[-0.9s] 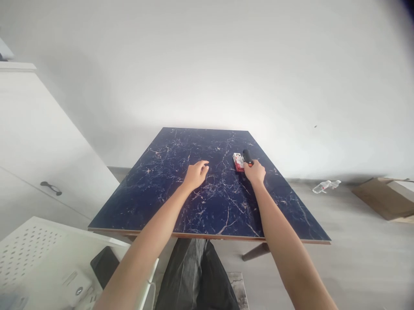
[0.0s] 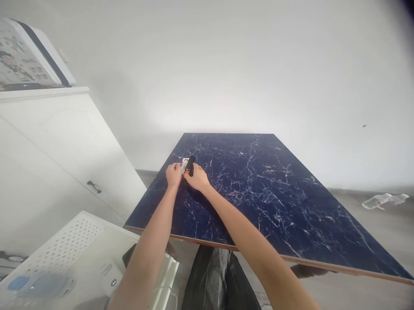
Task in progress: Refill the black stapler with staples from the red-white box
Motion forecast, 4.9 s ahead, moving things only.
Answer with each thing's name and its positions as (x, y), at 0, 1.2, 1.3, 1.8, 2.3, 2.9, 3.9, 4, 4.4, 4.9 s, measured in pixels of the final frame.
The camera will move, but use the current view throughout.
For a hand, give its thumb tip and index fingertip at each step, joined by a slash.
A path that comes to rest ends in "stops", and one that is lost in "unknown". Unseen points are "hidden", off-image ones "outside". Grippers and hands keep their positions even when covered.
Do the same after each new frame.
black stapler with orange end: (190, 164) (192, 163) (192, 164) (189, 162) (204, 174) (196, 167) (190, 171) stops
left hand: (177, 164)/(181, 165) (194, 172)/(189, 166) (193, 171)/(189, 168) (191, 164)/(188, 160) (201, 174)/(206, 173) (193, 171)/(196, 166) (195, 155)/(194, 158) (196, 156)/(194, 160) (196, 158)/(197, 157) (195, 157)/(196, 162)
right hand: (185, 174)/(190, 166) (208, 175)/(204, 170) (207, 176)/(204, 171) (208, 176)/(204, 172) (208, 178)/(205, 177) stops

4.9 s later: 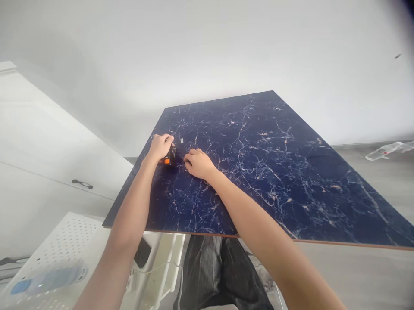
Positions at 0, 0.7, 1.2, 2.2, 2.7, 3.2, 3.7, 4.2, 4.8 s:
black stapler with orange end: (170, 154) (170, 155) (170, 154) (171, 148) (167, 151) (168, 150) (169, 146) (169, 141) (164, 140)
red-white staple box: hidden hidden hidden hidden hidden (149, 146) (166, 143) (165, 147) (165, 142)
left hand: (172, 138)/(175, 143) (173, 139)/(174, 143) (173, 140)/(174, 146) (174, 148)/(172, 136) (158, 137)/(162, 135) (159, 156)/(158, 150) (181, 147)/(180, 143) (167, 151)/(166, 137) (164, 147)/(157, 138)
right hand: (187, 162)/(185, 163) (188, 162)/(185, 163) (188, 162)/(185, 163) (187, 161)/(184, 162) (179, 147)/(177, 143) (183, 150)/(176, 138) (194, 131)/(191, 130) (181, 142)/(176, 137) (183, 145)/(180, 139)

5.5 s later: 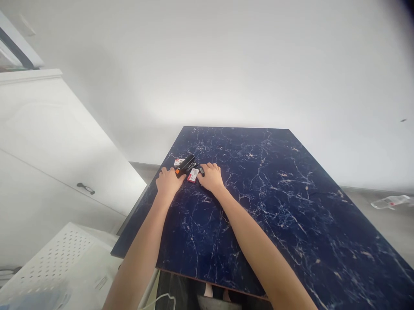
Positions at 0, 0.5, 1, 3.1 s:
left hand: (185, 175)/(175, 173) (183, 168)/(183, 162) (184, 166)/(182, 161) (188, 173)/(186, 166)

